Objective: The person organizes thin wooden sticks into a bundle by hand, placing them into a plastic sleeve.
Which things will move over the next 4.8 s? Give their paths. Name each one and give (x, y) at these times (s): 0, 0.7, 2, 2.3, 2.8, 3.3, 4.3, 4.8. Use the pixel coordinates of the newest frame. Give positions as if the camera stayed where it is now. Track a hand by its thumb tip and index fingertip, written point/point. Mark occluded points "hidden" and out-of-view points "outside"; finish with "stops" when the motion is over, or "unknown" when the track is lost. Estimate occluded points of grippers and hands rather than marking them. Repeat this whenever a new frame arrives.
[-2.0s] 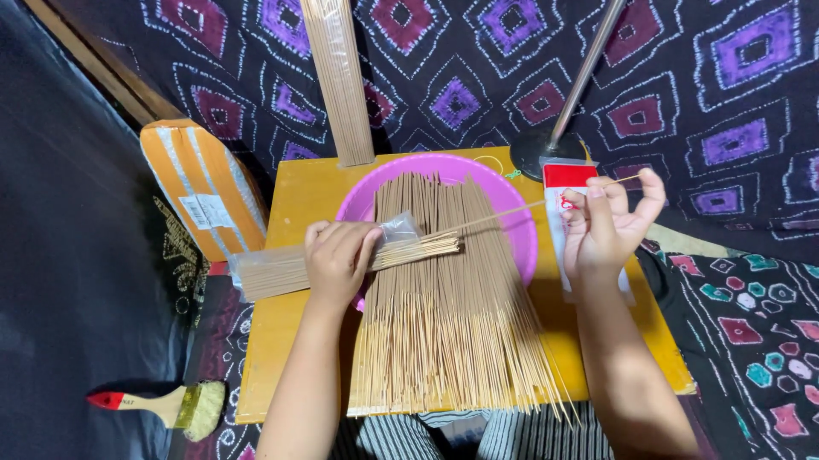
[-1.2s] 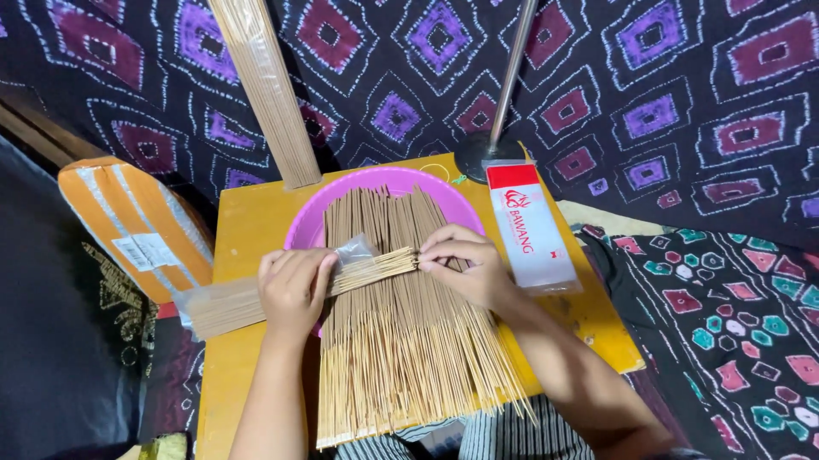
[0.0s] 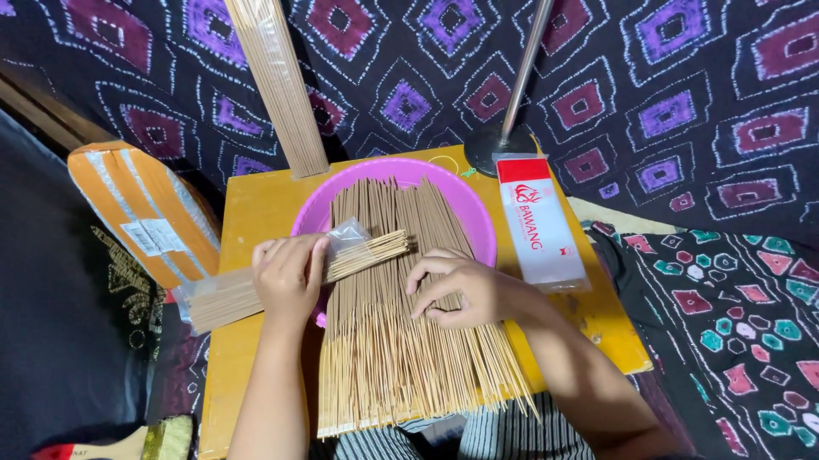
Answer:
thin wooden stick: hidden hidden (493, 199) (496, 195) (468, 207) (375, 241) hidden hidden
right hand: (432, 316)/(415, 320) (428, 305)/(421, 307) (517, 193)/(606, 164) (527, 186)/(616, 163) (502, 196)/(576, 160) (466, 212)/(465, 203) (422, 319)/(411, 324) (450, 254)/(447, 251)

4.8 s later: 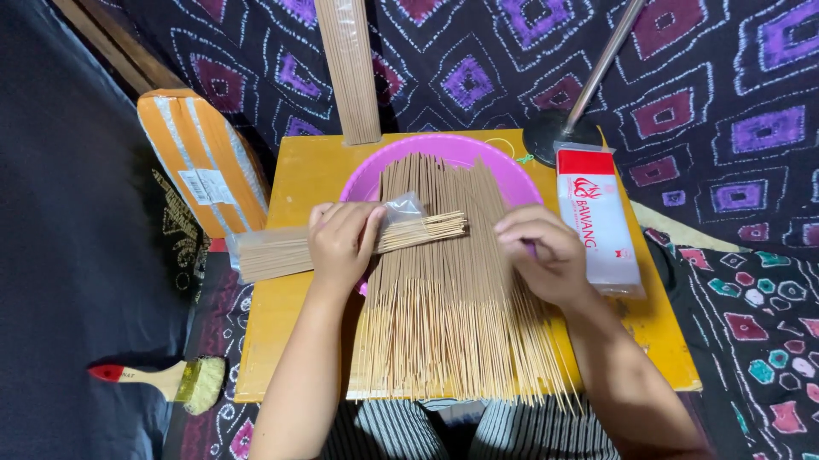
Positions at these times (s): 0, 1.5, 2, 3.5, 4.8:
thin wooden stick: (502, 240) (558, 192) (426, 226) hidden hidden
right hand: (503, 243)/(500, 240) (657, 176)/(710, 160) (523, 211)/(530, 209) (444, 397)/(403, 383) (429, 422)/(385, 398)

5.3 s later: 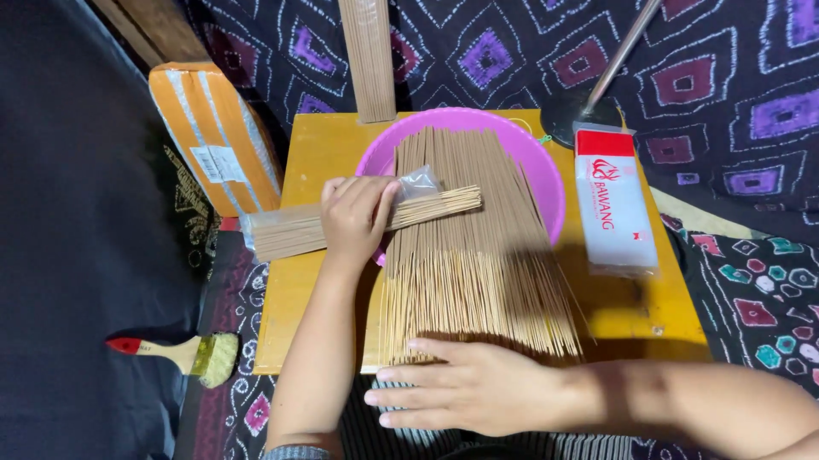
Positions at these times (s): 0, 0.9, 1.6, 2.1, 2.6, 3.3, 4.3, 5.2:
thin wooden stick: hidden hidden hidden hidden hidden (663, 198) (592, 170) (542, 174)
right hand: (441, 416)/(383, 413) (538, 409)/(499, 391) (517, 360)/(508, 352) (547, 358)/(536, 333) (570, 294)/(558, 275) (678, 201)/(686, 198) (687, 153)/(753, 132) (655, 156)/(673, 138)

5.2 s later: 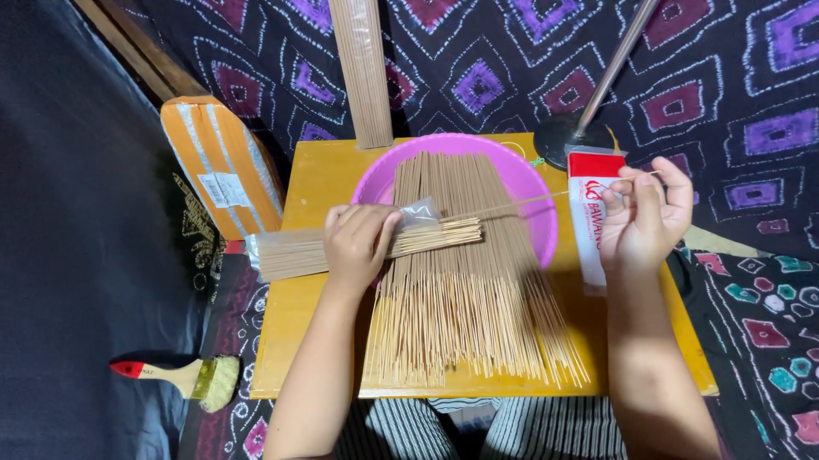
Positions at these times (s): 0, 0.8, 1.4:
clear plastic sleeve with stick bundle: (363, 244) (377, 256) (375, 257)
thin wooden stick: (537, 198) (396, 249) hidden
left hand: (395, 210)/(397, 212) (416, 230)/(418, 229) (417, 233)/(420, 233)
right hand: (646, 179)/(664, 162) (497, 238)/(485, 234) (454, 243)/(435, 225)

